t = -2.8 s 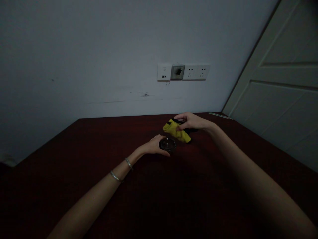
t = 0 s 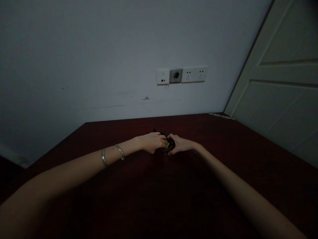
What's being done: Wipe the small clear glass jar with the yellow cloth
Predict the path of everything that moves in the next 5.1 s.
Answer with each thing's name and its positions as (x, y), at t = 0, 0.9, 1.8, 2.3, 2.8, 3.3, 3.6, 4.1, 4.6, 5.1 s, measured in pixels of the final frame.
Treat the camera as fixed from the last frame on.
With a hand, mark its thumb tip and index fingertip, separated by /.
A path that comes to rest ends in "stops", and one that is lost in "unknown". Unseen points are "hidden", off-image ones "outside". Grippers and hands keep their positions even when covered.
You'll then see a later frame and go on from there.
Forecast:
yellow cloth: hidden (159, 135) (163, 144) (161, 134) (154, 122) (159, 127) (164, 126) (179, 120) (176, 130) (169, 134)
small clear glass jar: (169, 145) (169, 145) (168, 145) (167, 144) (165, 143) (162, 144) stops

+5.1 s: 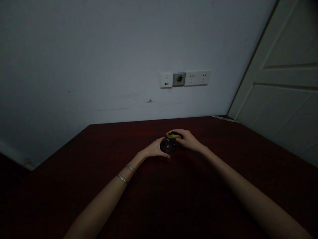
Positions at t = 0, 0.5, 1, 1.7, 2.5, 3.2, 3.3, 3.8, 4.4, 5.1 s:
yellow cloth: (175, 137) (171, 139) (170, 140) (168, 139) (170, 138) (170, 138) (167, 139) (168, 137) (168, 136) (177, 140)
right hand: (178, 139)/(169, 133) (169, 144)/(165, 137) (167, 142)/(164, 139) (167, 140)/(163, 139) (170, 139)/(165, 138) (170, 138)/(165, 136) (169, 139)/(163, 136) (168, 138)/(165, 135) (165, 136)/(165, 133) (170, 139)/(170, 137)

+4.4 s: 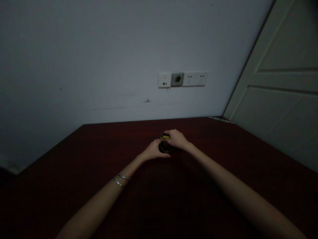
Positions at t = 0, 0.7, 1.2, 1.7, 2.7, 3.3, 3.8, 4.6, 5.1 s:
yellow cloth: (166, 137) (176, 142) (174, 141) (176, 142) (178, 143) (177, 143) (179, 147) (176, 143) (170, 139)
right hand: (163, 137)/(163, 134) (169, 140)/(169, 139) (166, 138)/(167, 137) (168, 139)/(169, 138) (170, 142)/(171, 138) (169, 141)/(170, 140) (180, 149)/(175, 147) (176, 143)/(171, 143) (172, 139)/(166, 140)

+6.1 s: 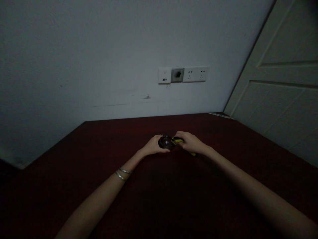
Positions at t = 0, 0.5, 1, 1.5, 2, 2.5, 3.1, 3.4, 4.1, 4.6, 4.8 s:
yellow cloth: (179, 141) (179, 142) (175, 145) (170, 147) (172, 146) (178, 143) (183, 139) (187, 141) (174, 143) (154, 128) (143, 124)
left hand: (168, 152)/(166, 139) (169, 152)/(167, 140) (169, 152)/(166, 140) (169, 152)/(166, 141) (167, 151)/(166, 142) (169, 152)/(168, 138) (171, 151)/(167, 136) (171, 152)/(163, 131) (168, 139)/(175, 132) (153, 119)/(155, 119) (141, 117)/(146, 119)
right hand: (178, 142)/(174, 141) (179, 143)/(174, 142) (176, 145)/(170, 144) (173, 146)/(165, 145) (173, 150)/(162, 148) (185, 147)/(173, 142) (184, 141)/(178, 134) (185, 135)/(186, 131) (178, 137)/(180, 135) (175, 148)/(177, 132) (170, 151)/(174, 131)

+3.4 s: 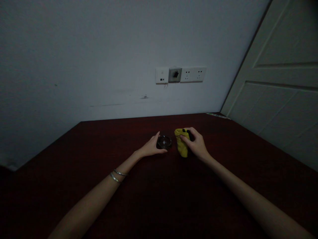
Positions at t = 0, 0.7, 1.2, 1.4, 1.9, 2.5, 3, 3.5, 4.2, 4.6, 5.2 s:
yellow cloth: (182, 141) (170, 144) (150, 129) (139, 125) (152, 129) (159, 138) (160, 140) (160, 144) (162, 139) (158, 140) (161, 146)
left hand: (167, 152)/(160, 132) (164, 140)/(170, 133) (148, 120)/(151, 120) (137, 118)/(142, 120) (153, 132)/(154, 127) (155, 142)/(163, 134) (158, 143)/(162, 137) (158, 148)/(162, 143) (159, 142)/(166, 139) (158, 146)/(164, 142) (159, 151)/(165, 145)
right hand: (181, 135)/(182, 132) (173, 138)/(176, 136) (170, 149)/(173, 133) (166, 152)/(170, 131) (164, 151)/(170, 131) (163, 151)/(166, 137) stops

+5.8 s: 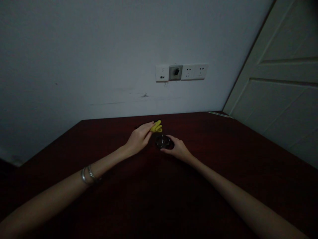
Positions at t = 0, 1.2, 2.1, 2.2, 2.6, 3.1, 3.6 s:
yellow cloth: (156, 127) (152, 136) (162, 126) (166, 129) (172, 133) (185, 131) (184, 135)
left hand: (151, 132)/(157, 124) (149, 134)/(152, 131) (160, 121)/(163, 120) (165, 124)/(168, 122) (169, 128)/(174, 125) (167, 136)/(162, 120) (164, 153)/(163, 132)
right hand: (162, 150)/(165, 136) (162, 151)/(164, 136) (172, 142)/(174, 126) (174, 140)/(175, 124) (175, 145)/(169, 129) (185, 126)/(183, 125) (183, 130)/(182, 129)

